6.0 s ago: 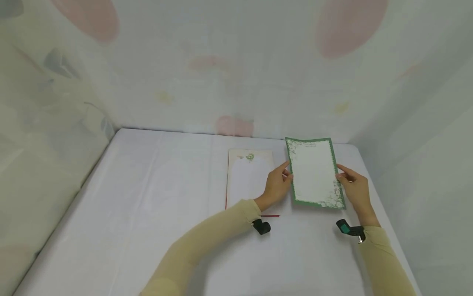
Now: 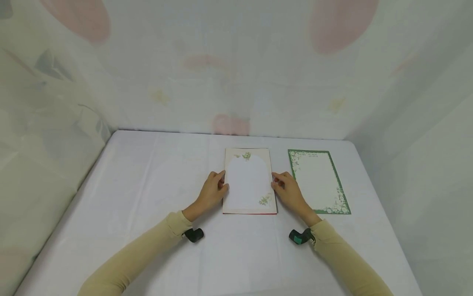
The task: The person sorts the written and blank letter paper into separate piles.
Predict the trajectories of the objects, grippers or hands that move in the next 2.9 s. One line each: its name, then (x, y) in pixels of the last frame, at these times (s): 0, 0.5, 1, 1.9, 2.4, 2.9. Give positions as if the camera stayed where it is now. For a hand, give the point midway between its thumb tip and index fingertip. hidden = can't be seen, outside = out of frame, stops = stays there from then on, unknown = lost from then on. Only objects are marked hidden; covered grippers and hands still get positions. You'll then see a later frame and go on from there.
cream floral letter paper: (249, 180) (249, 180) (248, 180) (244, 178) (237, 175) (223, 168)
left hand: (220, 178) (220, 178) (219, 178) (214, 176) (207, 174) (190, 168)
right hand: (267, 179) (267, 179) (267, 178) (263, 176) (256, 173) (243, 166)

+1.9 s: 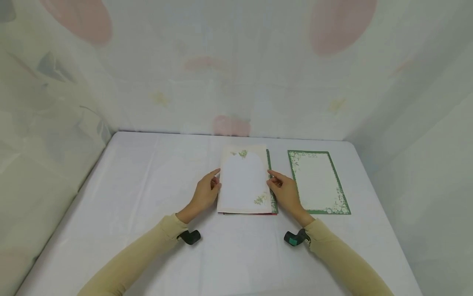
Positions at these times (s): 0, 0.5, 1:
cream floral letter paper: (245, 178) (237, 175) (223, 168)
left hand: (214, 177) (207, 174) (190, 169)
right hand: (263, 177) (256, 174) (243, 166)

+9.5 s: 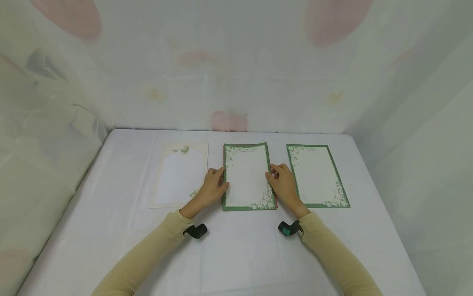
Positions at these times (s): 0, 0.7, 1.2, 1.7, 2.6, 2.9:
green-bordered letter paper: (248, 176) (249, 176) (249, 176) (250, 175) (253, 170) (259, 166)
left hand: (221, 175) (220, 175) (220, 174) (220, 173) (224, 169) (228, 166)
right hand: (263, 170) (263, 169) (265, 169) (264, 168) (272, 161) (278, 158)

